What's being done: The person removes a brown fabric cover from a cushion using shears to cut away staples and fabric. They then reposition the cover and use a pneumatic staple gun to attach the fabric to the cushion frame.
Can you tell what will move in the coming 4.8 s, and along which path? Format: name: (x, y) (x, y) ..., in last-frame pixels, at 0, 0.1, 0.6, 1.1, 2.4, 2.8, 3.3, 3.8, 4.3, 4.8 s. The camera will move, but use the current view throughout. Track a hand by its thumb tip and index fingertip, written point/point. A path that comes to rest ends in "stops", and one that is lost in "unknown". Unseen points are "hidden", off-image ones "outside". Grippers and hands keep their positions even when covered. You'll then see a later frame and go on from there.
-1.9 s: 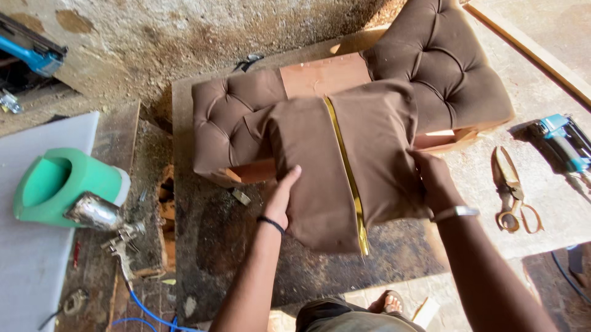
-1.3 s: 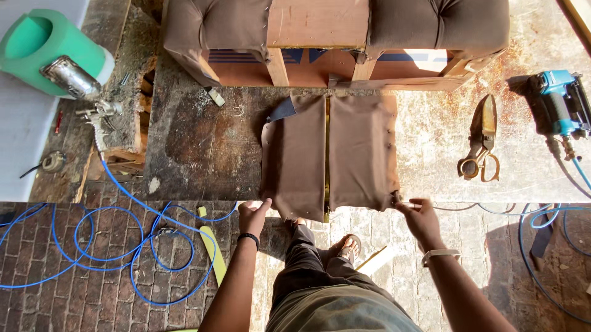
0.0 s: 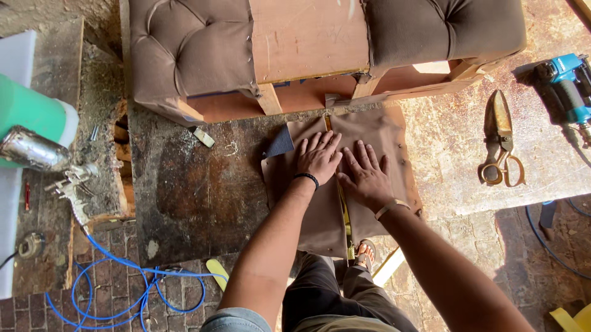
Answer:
brown fabric-covered cushion panel with gold stripe: (340, 183) (340, 183) (337, 181) (332, 173) (333, 170) (334, 183) (338, 187) (335, 192) (336, 194) (340, 203)
left hand: (341, 152)/(339, 130) (345, 146)/(338, 124) (312, 189)/(301, 167) (313, 222)/(325, 212) (320, 211)/(332, 197) (328, 206)/(326, 202) (336, 216)/(332, 206) (320, 240)/(331, 231) (321, 266)/(332, 234) (366, 194)/(362, 164)
right hand: (337, 173)/(346, 146) (336, 169)/(346, 142) (369, 210)/(377, 188) (371, 216)/(363, 209) (356, 217)/(351, 196) (369, 206)/(365, 195) (367, 207)/(370, 199) (386, 228)/(379, 223) (421, 231)/(412, 226) (395, 150)/(405, 144)

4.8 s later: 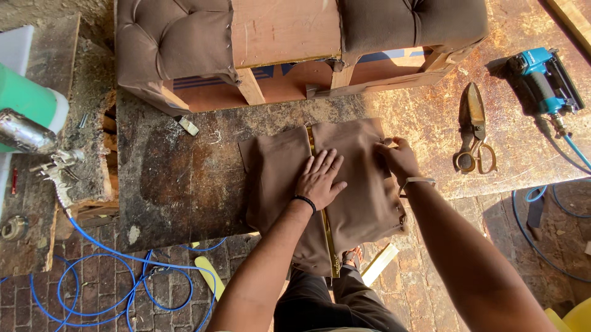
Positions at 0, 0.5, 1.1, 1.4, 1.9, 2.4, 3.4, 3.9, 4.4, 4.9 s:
brown fabric-covered cushion panel with gold stripe: (323, 194) (322, 196) (321, 193) (323, 191) (317, 179) (317, 180) (318, 150) (275, 161) (263, 170) (250, 161)
left hand: (347, 184)/(344, 155) (346, 178)/(339, 149) (254, 161)/(244, 158) (243, 148)/(237, 147) (263, 224)/(261, 225) (314, 204)/(302, 180) (291, 128)/(297, 117) (259, 88)/(266, 70) (266, 102)/(251, 77) (247, 108)/(230, 77)
right hand: (375, 142)/(387, 137) (377, 121)/(385, 123) (291, 181)/(296, 151) (290, 181)/(295, 151) (284, 174)/(291, 142) (342, 205)/(354, 176) (310, 160)/(328, 146) (291, 62)/(276, 77) (278, 75)/(265, 83) (481, 81)/(512, 67)

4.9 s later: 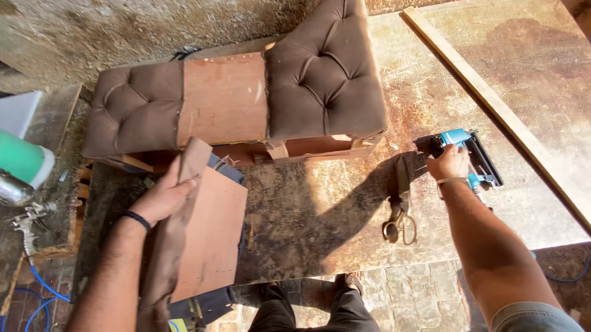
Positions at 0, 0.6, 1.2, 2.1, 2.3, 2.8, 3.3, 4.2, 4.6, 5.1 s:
brown fabric-covered cushion panel with gold stripe: (196, 226) (202, 217) (212, 218) (216, 193) (213, 190) (213, 193) (210, 193) (217, 191) (262, 209) (265, 217)
blue pneumatic staple gun: (464, 159) (311, 175) (228, 159) (284, 223) (284, 223) (284, 223) (290, 209) (248, 237) (326, 208) (335, 220)
left hand: (195, 180)/(186, 152) (201, 175)/(188, 142) (207, 175)/(189, 137) (183, 210)/(208, 207) (181, 233)/(173, 207) (190, 238)/(171, 211) (193, 255)/(168, 226) (206, 257)/(175, 226) (268, 269)/(240, 240) (269, 285)/(264, 256)
right hand: (421, 155)/(447, 145) (311, 190)/(316, 184) (244, 168)/(249, 159) (192, 269)/(187, 231) (200, 265)/(191, 232) (204, 251)/(192, 252) (293, 232)/(305, 202) (263, 248)/(268, 238) (329, 231)/(328, 199) (296, 244)/(295, 243)

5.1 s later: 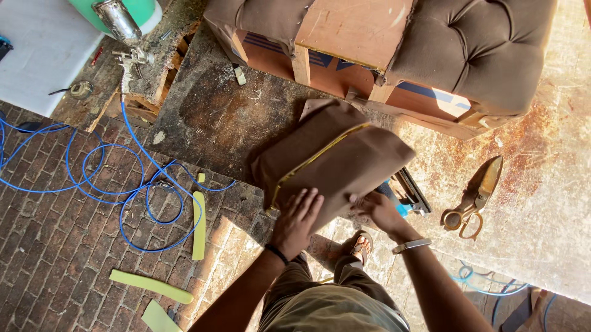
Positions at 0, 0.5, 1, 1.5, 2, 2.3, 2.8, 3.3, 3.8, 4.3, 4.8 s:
brown fabric-covered cushion panel with gold stripe: (328, 161) (301, 159) (334, 172) stops
blue pneumatic staple gun: (403, 196) (395, 158) (251, 130) (226, 104) (197, 71) (180, 67) (199, 90) (216, 108) (259, 136) (243, 135) (233, 150)
silver strip of staples: hidden hidden hidden hidden hidden hidden hidden (202, 80) (209, 100) (215, 122) hidden
silver strip of staples: hidden hidden hidden hidden hidden hidden hidden (182, 76) (209, 91) stops
left hand: (309, 222)/(319, 195) (274, 220)/(283, 191) (250, 156)/(220, 118) (167, 126)/(168, 135) (90, 17)/(91, 13) (150, 1)/(149, 0) outside (196, 74)/(193, 73) (206, 98)/(200, 99) (212, 119)/(211, 117) (197, 141)/(199, 138)
right hand: (354, 198)/(349, 198) (389, 175)/(409, 157) (265, 138)/(264, 135) (240, 95)/(241, 102) (209, 64)/(212, 70) (187, 63)/(192, 62) (206, 87)/(209, 89) (223, 108)/(225, 112) (267, 134)/(266, 141) (251, 139)/(249, 142) (241, 154)/(240, 158)

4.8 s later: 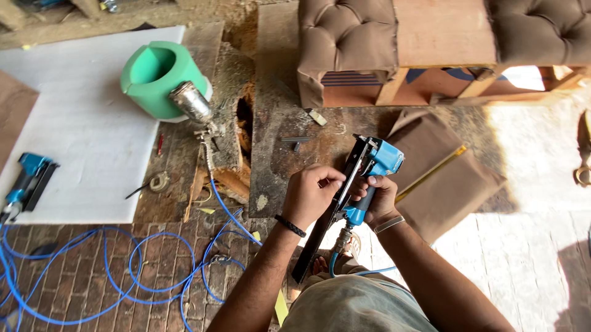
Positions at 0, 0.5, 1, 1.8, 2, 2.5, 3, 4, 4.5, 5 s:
brown fabric-covered cushion panel with gold stripe: (432, 175) (432, 175) (432, 175) (390, 177) (388, 170) (401, 150) (371, 165) (357, 168) stops
blue pneumatic staple gun: (365, 177) (432, 174) (446, 135) (502, 124) (502, 124) (502, 124) (502, 124) (502, 124) (482, 130) (457, 80)
left hand: (340, 178)/(342, 174) (346, 183)/(358, 184) (401, 140)/(424, 152) (384, 201)/(372, 215) (387, 192)/(365, 198) (329, 147)/(299, 137) (386, 116)/(375, 96) (372, 108)/(360, 85) (363, 115)/(348, 84) (365, 118)/(349, 84)
right hand: (371, 179)/(367, 184) (440, 173)/(433, 177) (446, 141)/(427, 139) (426, 153)/(420, 134) (398, 160)/(387, 128) (422, 145)/(412, 120) (396, 88)/(388, 95) (386, 105)/(378, 113) (458, 153)/(467, 137) (421, 114)/(416, 113)

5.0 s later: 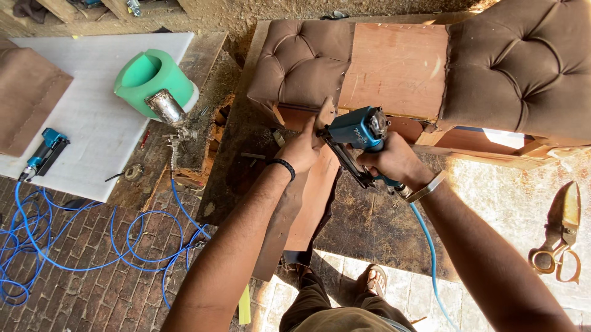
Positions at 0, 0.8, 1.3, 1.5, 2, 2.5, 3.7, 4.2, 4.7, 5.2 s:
brown fabric-covered cushion panel with gold stripe: (300, 198) (299, 203) (299, 203) (301, 205) (299, 204) (300, 194) (288, 175) (300, 178) (302, 170) (302, 172)
blue pneumatic staple gun: (358, 143) (360, 165) (362, 164) (355, 171) (359, 178) (397, 206) (379, 203) (395, 198) (312, 229) (327, 218)
left hand: (316, 152)/(309, 115) (310, 169)/(306, 133) (314, 165)/(312, 132) (308, 166)/(308, 136) (309, 163)/(306, 137) (303, 187)/(296, 158) (238, 211)/(254, 205) (268, 225)/(266, 206) (275, 220)/(265, 194) (277, 218)/(266, 192)
right hand: (360, 161)/(359, 158) (356, 182)/(351, 172) (358, 179)/(359, 172) (356, 186)/(355, 181) (353, 187)/(352, 183) (377, 207)/(385, 185) (242, 230)/(246, 241) (379, 219)/(397, 189) (321, 242)/(325, 234) (330, 228)/(336, 213)

